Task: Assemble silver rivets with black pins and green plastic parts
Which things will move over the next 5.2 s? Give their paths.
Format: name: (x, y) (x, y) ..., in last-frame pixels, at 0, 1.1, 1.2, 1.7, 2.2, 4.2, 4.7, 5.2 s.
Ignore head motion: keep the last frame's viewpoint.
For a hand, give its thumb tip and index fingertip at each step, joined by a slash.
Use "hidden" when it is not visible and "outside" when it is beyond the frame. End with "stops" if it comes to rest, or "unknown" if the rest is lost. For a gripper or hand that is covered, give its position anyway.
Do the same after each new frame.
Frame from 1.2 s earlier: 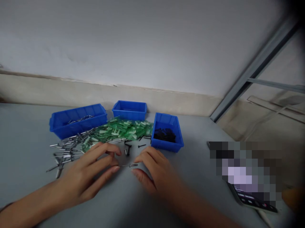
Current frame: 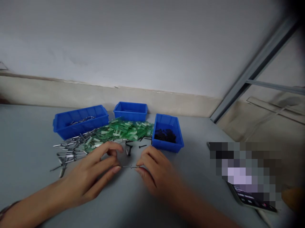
silver rivet with black pin: (130, 167) (131, 166) (131, 167) (110, 132) (85, 120) hidden hidden hidden
left hand: (114, 167)/(121, 167) (117, 168)/(123, 170) (118, 169)/(123, 170) (101, 137)/(103, 135) (79, 121)/(77, 120) (106, 151)/(114, 152) unknown
right hand: (139, 166)/(136, 170) (138, 167)/(138, 171) (139, 167)/(138, 172) (181, 130)/(182, 122) (201, 133)/(207, 133) (166, 140)/(164, 139) stops

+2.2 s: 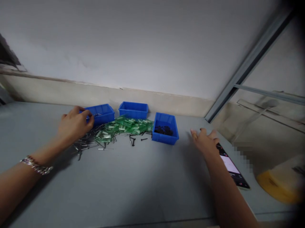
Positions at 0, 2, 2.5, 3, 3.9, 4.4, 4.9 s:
left hand: (93, 116)/(90, 115) (115, 141)/(121, 142) unknown
right hand: (193, 128)/(199, 129) (164, 132)/(162, 132) (164, 131)/(162, 132) (164, 131)/(162, 132) stops

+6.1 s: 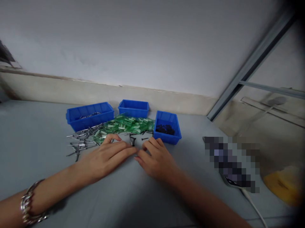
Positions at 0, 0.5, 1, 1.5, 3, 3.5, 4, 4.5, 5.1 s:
left hand: (124, 154)/(141, 150) (125, 157)/(138, 156) (130, 152)/(131, 148) (128, 150)/(129, 150) (123, 148)/(127, 151) (124, 150)/(129, 148) (126, 150)/(130, 152) (122, 147)/(128, 149) (125, 149)/(130, 147)
right hand: (135, 158)/(140, 158) (136, 157)/(142, 159) (143, 149)/(142, 153) (146, 148)/(143, 153) (141, 151)/(140, 145) (144, 149)/(144, 151) (144, 149)/(144, 154) (142, 151)/(142, 146) (145, 148)/(144, 151)

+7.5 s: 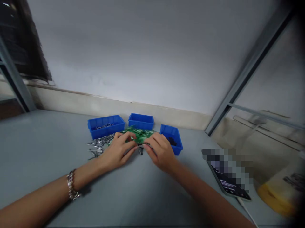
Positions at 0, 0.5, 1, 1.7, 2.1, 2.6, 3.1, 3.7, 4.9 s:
silver rivet: (141, 146) (143, 150) stops
right hand: (143, 146)/(142, 147) (148, 149)/(149, 156) (150, 148)/(153, 156) (151, 148)/(152, 154) (151, 148)/(152, 155) (152, 149)/(151, 154) (151, 150)/(150, 154) (149, 150)/(148, 150) unknown

